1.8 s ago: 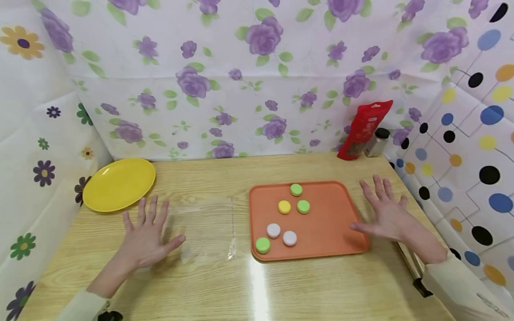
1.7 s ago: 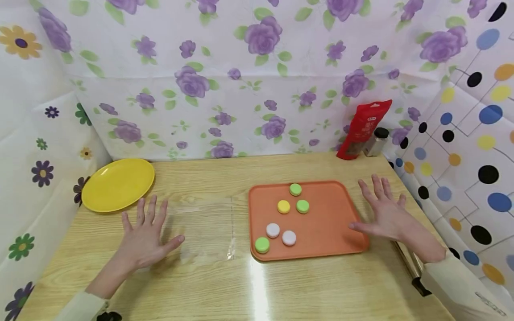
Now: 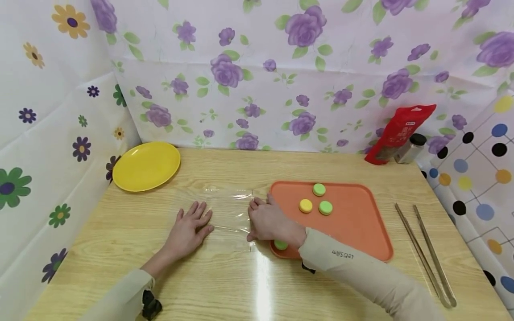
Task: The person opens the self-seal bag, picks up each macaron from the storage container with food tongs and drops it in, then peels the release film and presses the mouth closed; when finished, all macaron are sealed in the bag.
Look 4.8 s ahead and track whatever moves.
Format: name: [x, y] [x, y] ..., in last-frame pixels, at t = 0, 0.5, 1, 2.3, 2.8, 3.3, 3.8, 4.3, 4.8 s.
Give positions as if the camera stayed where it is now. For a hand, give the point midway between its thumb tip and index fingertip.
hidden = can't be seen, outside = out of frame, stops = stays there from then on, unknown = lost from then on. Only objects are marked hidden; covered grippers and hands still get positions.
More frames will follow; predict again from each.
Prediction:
metal food tongs: [426, 255] [426, 255] [426, 255] hidden [429, 252] [416, 239] [387, 233] [374, 227] [368, 224]

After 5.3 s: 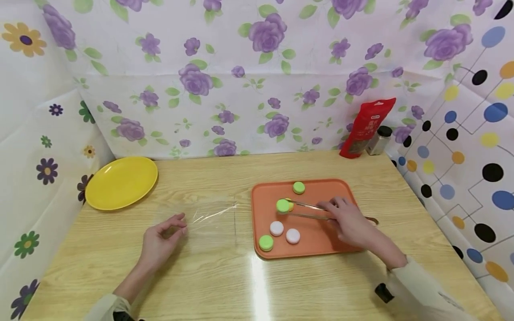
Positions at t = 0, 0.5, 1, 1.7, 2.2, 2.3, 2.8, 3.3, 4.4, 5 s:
metal food tongs: [326, 214] [256, 216] [226, 227] [225, 228] [271, 217] [287, 214] [348, 204] [347, 201] [339, 198] [318, 204]
green macaron: [283, 206] [216, 224] [186, 239] [180, 247] stops
green macaron: [299, 187] [299, 187] [299, 187] [299, 187] [299, 187] [299, 187] [299, 187] [299, 187] [298, 188] [273, 201]
right hand: [317, 212] [252, 215] [223, 223] [223, 225] [268, 215] [284, 213] [337, 205] [339, 200] [331, 197] [311, 202]

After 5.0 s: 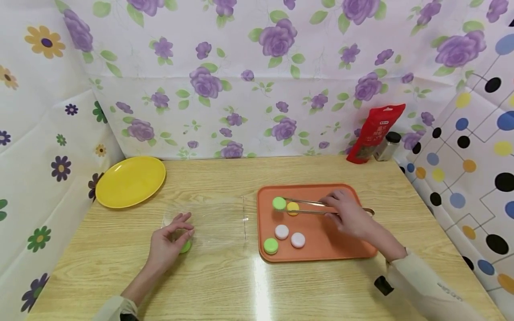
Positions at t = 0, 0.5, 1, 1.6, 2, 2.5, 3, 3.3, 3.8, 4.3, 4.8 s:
metal food tongs: [324, 209] [293, 215] [263, 219] [236, 222] [227, 225] [225, 225] [247, 221] [274, 221] [327, 215] [336, 215] [332, 215]
green macaron: [279, 204] [249, 215] [222, 221] [195, 226] [183, 232] stops
right hand: [317, 207] [289, 213] [260, 216] [234, 221] [226, 224] [225, 222] [246, 220] [270, 218] [317, 213] [325, 212] [324, 213]

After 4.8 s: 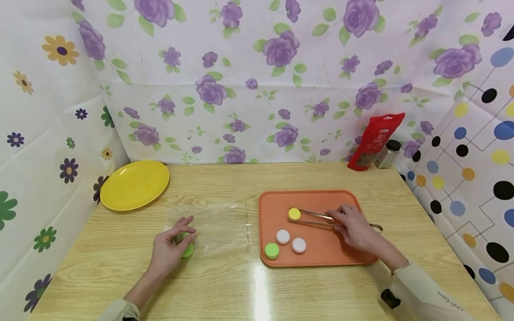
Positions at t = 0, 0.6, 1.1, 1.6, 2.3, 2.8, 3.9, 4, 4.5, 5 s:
metal food tongs: [333, 221] [313, 219] [269, 223] [240, 222] [227, 222] [237, 223] [325, 238] [334, 242] [346, 250] [343, 253]
yellow macaron: [294, 214] [271, 216] [229, 226] [201, 222] [191, 219] stops
right hand: [325, 219] [303, 217] [264, 220] [236, 221] [223, 221] [235, 223] [315, 233] [322, 236] [336, 245] [334, 247]

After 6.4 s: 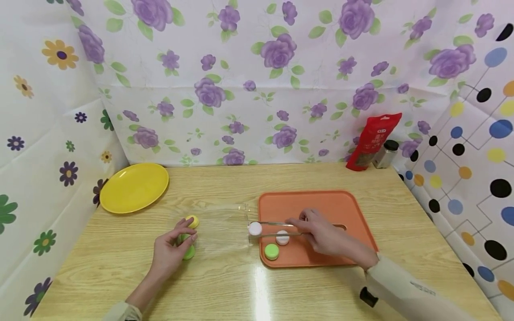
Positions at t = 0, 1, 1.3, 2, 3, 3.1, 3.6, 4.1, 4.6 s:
metal food tongs: [297, 229] [242, 234] [239, 236] [281, 227] [330, 242] [330, 242] [324, 242] [325, 237] [293, 232]
pale lavender macaron: [255, 229] [203, 246] stops
pale lavender macaron: [283, 237] [283, 237] [283, 237] [283, 237] [283, 237] [283, 237] [282, 237] [282, 232] [251, 232]
right hand: [290, 225] [239, 232] [236, 234] [276, 224] [320, 236] [319, 237] [316, 237] [316, 233] [285, 228]

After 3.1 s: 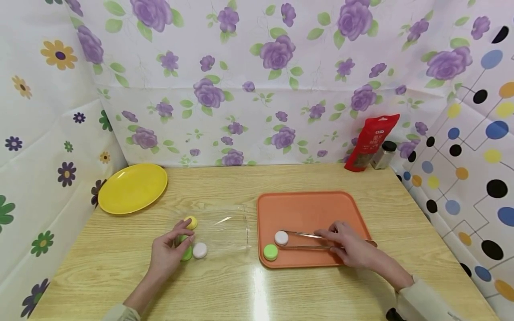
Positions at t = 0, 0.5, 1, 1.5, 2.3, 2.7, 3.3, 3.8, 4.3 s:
metal food tongs: [328, 243] [323, 242] [324, 238] [292, 232] [250, 228] [242, 230] [240, 231] [265, 228] [313, 242]
pale lavender macaron: [281, 238] [281, 238] [281, 232] [250, 232] [210, 232] [201, 233] stops
right hand: [318, 237] [314, 237] [315, 234] [284, 229] [246, 225] [236, 228] [235, 229] [259, 224] [305, 238]

